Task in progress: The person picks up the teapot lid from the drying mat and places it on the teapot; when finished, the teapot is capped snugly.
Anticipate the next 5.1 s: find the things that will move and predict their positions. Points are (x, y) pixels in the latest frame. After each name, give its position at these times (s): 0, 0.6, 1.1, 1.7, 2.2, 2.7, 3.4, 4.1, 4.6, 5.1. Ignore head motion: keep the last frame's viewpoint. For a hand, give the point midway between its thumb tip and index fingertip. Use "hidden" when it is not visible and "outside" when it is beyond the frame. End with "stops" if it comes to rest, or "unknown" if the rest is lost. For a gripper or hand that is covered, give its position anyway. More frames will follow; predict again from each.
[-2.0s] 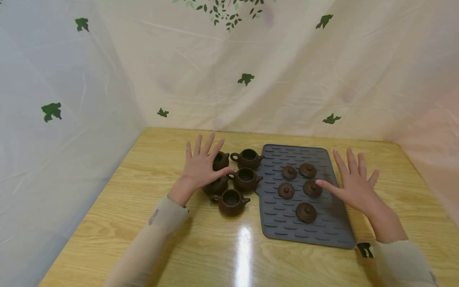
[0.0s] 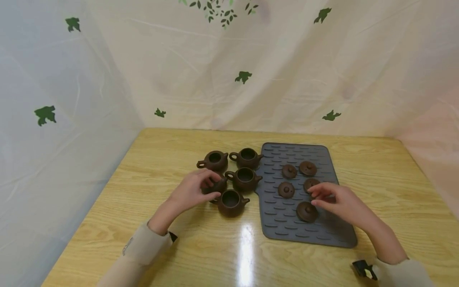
brown clay teapot lid: (307, 211) (307, 211) (306, 211) (296, 208) (280, 202) (260, 198) (235, 195) (231, 197) stops
left hand: (221, 188) (222, 196) stops
right hand: (310, 196) (308, 207) (308, 210) (297, 206) (281, 200) (261, 197) (235, 193) (230, 195) (231, 195) (238, 193)

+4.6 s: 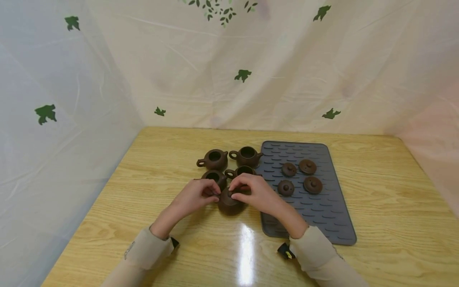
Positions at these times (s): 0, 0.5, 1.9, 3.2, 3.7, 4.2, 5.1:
brown clay teapot lid: (285, 187) (285, 187) (285, 187) (285, 188) (284, 186) (274, 179) (227, 174)
left hand: (220, 197) (220, 196) (210, 183) (204, 180) stops
right hand: (231, 193) (238, 191) (267, 185) (287, 188) (286, 185) (276, 179) (229, 174)

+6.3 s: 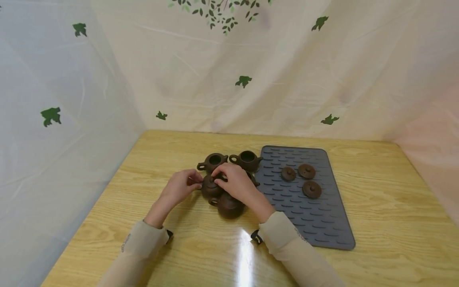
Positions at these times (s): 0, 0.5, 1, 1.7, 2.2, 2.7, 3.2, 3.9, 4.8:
brown clay teapot lid: (311, 189) (311, 189) (311, 189) (311, 189) (311, 189) (311, 189) (305, 187) (281, 180) (251, 175)
left hand: (203, 183) (204, 180) (217, 174) (232, 173) (234, 174) stops
right hand: (214, 179) (226, 173) (249, 170) (286, 170) (307, 176) (310, 188) (305, 186) (280, 178) (251, 173)

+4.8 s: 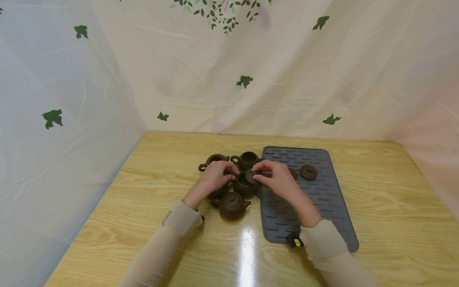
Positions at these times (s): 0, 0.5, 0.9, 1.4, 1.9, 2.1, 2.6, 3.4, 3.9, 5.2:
brown clay teapot lid: (293, 173) (293, 173) (293, 173) (293, 173) (293, 173) (293, 173) (293, 173) (289, 174) (290, 173) (246, 159)
left hand: (237, 176) (236, 176) (237, 176) (236, 175) (231, 169) (229, 168) (225, 167) (218, 163) (213, 161) (207, 164)
right hand: (253, 173) (246, 174) (245, 176) (254, 173) (273, 167) (278, 167) (287, 168) (291, 172) (293, 173) (248, 160)

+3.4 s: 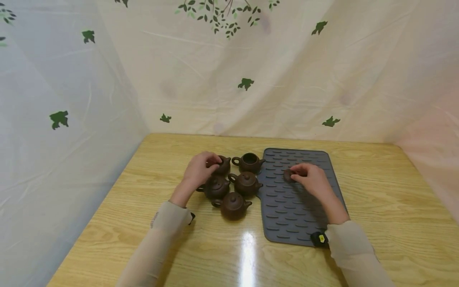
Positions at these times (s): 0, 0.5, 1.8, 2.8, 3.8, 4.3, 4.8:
brown clay teapot lid: (290, 175) (291, 174) (248, 160) (217, 162) (219, 165) hidden hidden
left hand: (220, 164) (215, 162) (209, 165) (208, 165) (237, 150) (241, 158) (241, 159)
right hand: (292, 172) (293, 174) (250, 161) (218, 160) (292, 152) (314, 169) (311, 172)

